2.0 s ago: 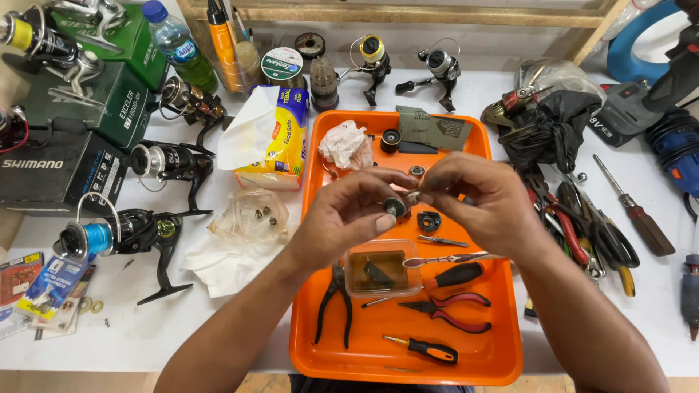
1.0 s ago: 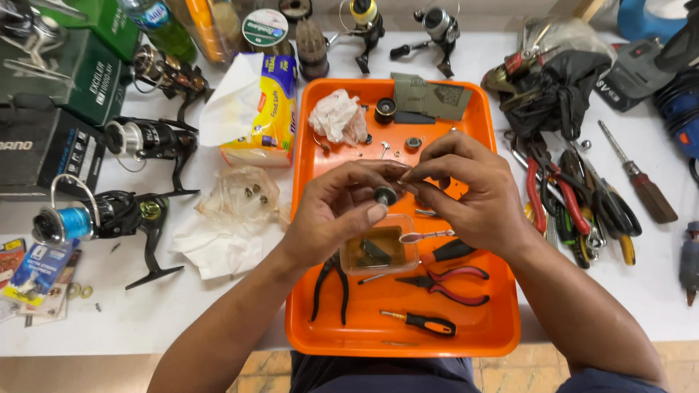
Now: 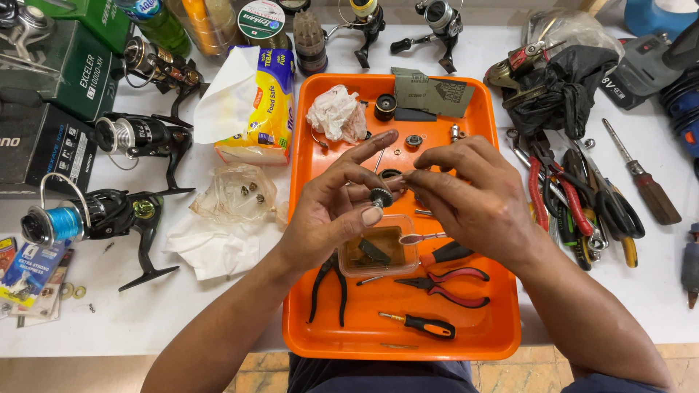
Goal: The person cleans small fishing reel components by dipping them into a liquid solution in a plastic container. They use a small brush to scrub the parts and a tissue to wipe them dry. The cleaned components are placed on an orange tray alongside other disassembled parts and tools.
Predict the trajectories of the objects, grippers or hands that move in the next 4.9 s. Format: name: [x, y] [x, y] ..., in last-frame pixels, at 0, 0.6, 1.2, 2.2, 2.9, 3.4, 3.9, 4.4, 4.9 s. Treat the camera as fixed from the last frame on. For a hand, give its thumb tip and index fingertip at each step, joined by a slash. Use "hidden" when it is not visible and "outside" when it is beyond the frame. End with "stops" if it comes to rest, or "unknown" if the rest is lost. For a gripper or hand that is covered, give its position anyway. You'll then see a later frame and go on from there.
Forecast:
small metal reel gear with shaft: [380, 198] [395, 204] [393, 200] [396, 206] [388, 215] [389, 218] [377, 185] [372, 182] [376, 194]
metal tweezers: [424, 212] [424, 212] [424, 212] [461, 194] [436, 199] [421, 201] [433, 179] [405, 184] [397, 193]
small scrap of tissue: [398, 179] [401, 187] [393, 188] hidden [393, 194] [399, 202] [403, 174] [380, 180] [375, 190]
left hand: [377, 210]/[383, 189] [388, 220]/[396, 200] [385, 216]/[392, 193] [392, 229]/[394, 199] [387, 236]/[389, 202] [389, 240]/[392, 208] [378, 204]/[373, 178] [378, 197]/[367, 176] [385, 207]/[373, 188]
right hand: [413, 181]/[410, 175] [421, 183]/[412, 185] [409, 190]/[399, 183] [461, 206]/[460, 192] [448, 202]/[443, 188] [441, 201]/[435, 192] [444, 180]/[447, 169] [412, 192]/[415, 181] [403, 201]/[404, 189]

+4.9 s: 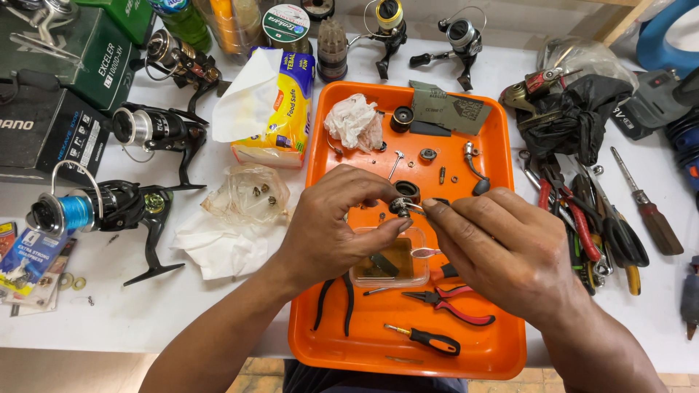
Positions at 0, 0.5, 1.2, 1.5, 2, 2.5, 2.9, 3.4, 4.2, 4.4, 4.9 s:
small metal reel gear with shaft: [400, 206] [400, 214] [400, 215] [399, 215] [401, 205] [400, 192] [390, 189] [393, 190] [390, 186] [389, 187] [302, 136]
metal tweezers: [422, 207] [427, 214] [432, 214] [425, 212] [423, 211] [423, 202] [420, 196] [422, 197] [447, 183] [449, 182] [440, 178]
small scrap of tissue: [402, 203] [401, 214] [412, 212] [407, 209] [406, 206] [403, 196] [393, 193] [398, 193] [421, 178] [422, 178] [408, 176]
left hand: [407, 220]/[397, 201] [411, 231]/[395, 204] [406, 233]/[399, 210] [406, 231]/[394, 210] [406, 220]/[400, 197] [403, 207]/[395, 183] [395, 204]/[383, 179] [401, 206]/[393, 177] [387, 192]/[388, 179] [388, 196]/[389, 179] [293, 149]/[301, 125]
right hand: [429, 216]/[431, 205] [441, 213]/[436, 207] [453, 207]/[447, 203] [442, 213]/[438, 207] [436, 214]/[434, 210] [436, 208]/[432, 197] [417, 205]/[415, 190] [415, 200]/[413, 189] [446, 188]/[447, 176] [447, 187]/[447, 175] [433, 182]/[429, 170]

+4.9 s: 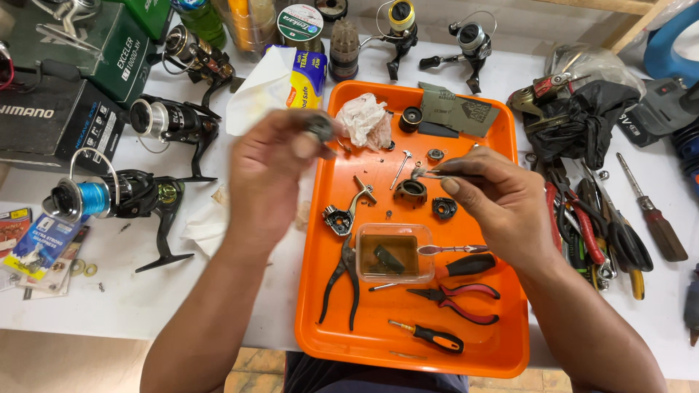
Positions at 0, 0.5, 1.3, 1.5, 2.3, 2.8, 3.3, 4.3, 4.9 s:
small metal reel gear with shaft: [319, 129] [228, 133] [252, 150] [254, 150] [245, 148] [312, 177] [399, 208] [336, 157] [358, 171]
metal tweezers: [450, 175] [282, 180] [275, 176] [275, 175] [298, 167] [440, 155] [487, 186] [433, 148] [395, 113]
small scrap of tissue: [418, 172] [261, 188] hidden hidden hidden hidden hidden hidden hidden
left hand: [311, 141]/[318, 119] [229, 139]/[227, 135] [257, 154]/[249, 152] [258, 155]/[252, 151] [249, 154]/[245, 152] [315, 190]/[311, 176] [400, 223]/[395, 202] [343, 167]/[337, 156] [362, 180]/[351, 176]
right hand: [443, 178]/[439, 167] [290, 184]/[291, 176] [286, 177]/[290, 170] [288, 178]/[287, 171] [306, 171]/[302, 164] [450, 161]/[446, 161] [470, 200]/[474, 191] [422, 157]/[430, 147] [386, 122]/[400, 132]

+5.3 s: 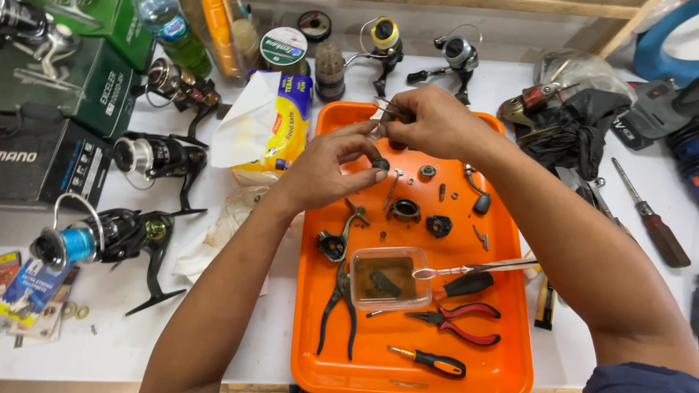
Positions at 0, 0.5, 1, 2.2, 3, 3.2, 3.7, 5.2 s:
small metal reel gear with shaft: [380, 165] [381, 167] [384, 168] [372, 167] [398, 241] [402, 261] [402, 268] [396, 258]
metal tweezers: [391, 109] [389, 105] [389, 105] [429, 113] [457, 185] [461, 194] [462, 198] [459, 202]
small torn piece of white tissue: hidden hidden hidden [398, 126] [422, 198] [421, 218] [427, 220] [421, 213]
crumpled stained tissue wad: [377, 120] [370, 119] [351, 121] [361, 139] [356, 150] stops
left hand: [385, 174]/[380, 158] [387, 182]/[384, 161] [389, 184]/[386, 162] [377, 185]/[375, 164] [404, 266]/[404, 237] [406, 279]/[408, 250] [407, 285]/[409, 257] [401, 276]/[403, 248]
right hand: [380, 133]/[390, 138] [376, 127]/[387, 132] [365, 117]/[380, 138] [404, 132]/[403, 140] [423, 199]/[413, 187] [421, 213]/[417, 200] [418, 213]/[415, 208] [422, 210]/[428, 190]

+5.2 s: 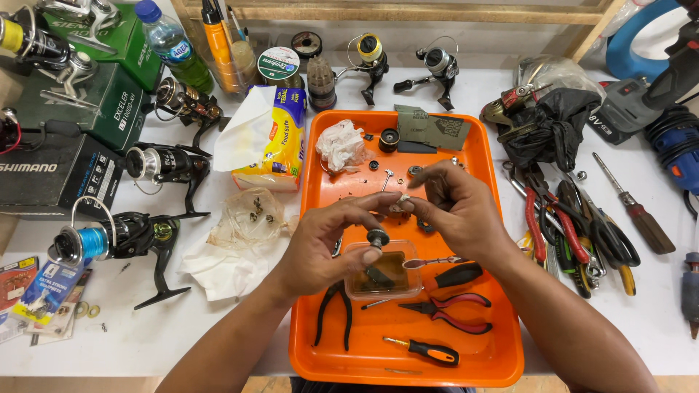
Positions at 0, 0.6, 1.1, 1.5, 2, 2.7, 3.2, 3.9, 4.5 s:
metal tweezers: [439, 192] [433, 220] [437, 212] [419, 228] [437, 217] [441, 215] [439, 238] [426, 264] [404, 224]
small torn piece of white tissue: [402, 201] [404, 198] [400, 201] [402, 195] [402, 199] [401, 217] [394, 227] [399, 233] [388, 226]
left hand: [381, 253]/[384, 230] [362, 237]/[377, 224] [372, 244]/[381, 227] [375, 244]/[386, 230] [369, 245]/[380, 230] [373, 246]/[383, 228] [387, 256]/[390, 230] [386, 257]/[392, 235] [370, 243]/[376, 225]
right hand: [406, 201]/[411, 183] [408, 198]/[406, 193] [406, 201]/[402, 190] [408, 198]/[411, 201] [406, 202]/[403, 187] [410, 221]/[410, 210] [399, 226]/[393, 223] [406, 234]/[401, 234] [417, 224]/[396, 205]

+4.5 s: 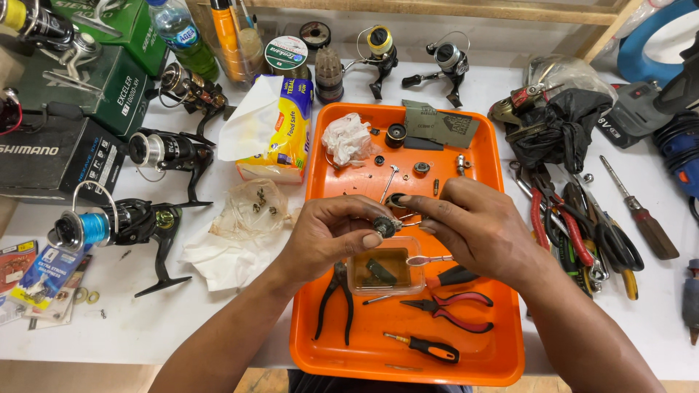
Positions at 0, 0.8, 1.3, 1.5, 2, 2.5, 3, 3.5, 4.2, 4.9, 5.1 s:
small metal reel gear with shaft: [384, 227] [387, 227] [387, 223] [385, 212] [389, 213] [387, 214] [388, 218] [390, 222] [373, 211] [374, 217] [379, 222]
metal tweezers: [413, 221] [411, 226] [418, 217] [423, 209] [407, 214] [405, 216] [424, 227] [423, 229] [424, 234] [421, 210] [423, 206]
small torn piece of white tissue: [396, 222] [400, 225] [401, 217] [402, 205] [392, 210] [390, 211] [390, 220] [391, 226] [394, 233] [399, 208] [401, 205]
left hand: [378, 239]/[383, 220] [381, 236]/[387, 219] [385, 238]/[385, 216] [389, 226]/[381, 207] [394, 227]/[386, 207] [394, 223]/[380, 206] [394, 226]/[384, 207] [394, 236]/[389, 208] [372, 217]/[380, 202] [380, 235]/[379, 209] [386, 240]/[383, 211]
right hand: [426, 220]/[405, 201] [418, 227]/[406, 206] [421, 223]/[425, 210] [432, 216]/[429, 198] [429, 223]/[413, 211] [415, 228]/[413, 215] [409, 225]/[404, 221] [404, 224]/[400, 224] [416, 231]/[407, 231] [428, 208]/[419, 201] [428, 208]/[417, 199]

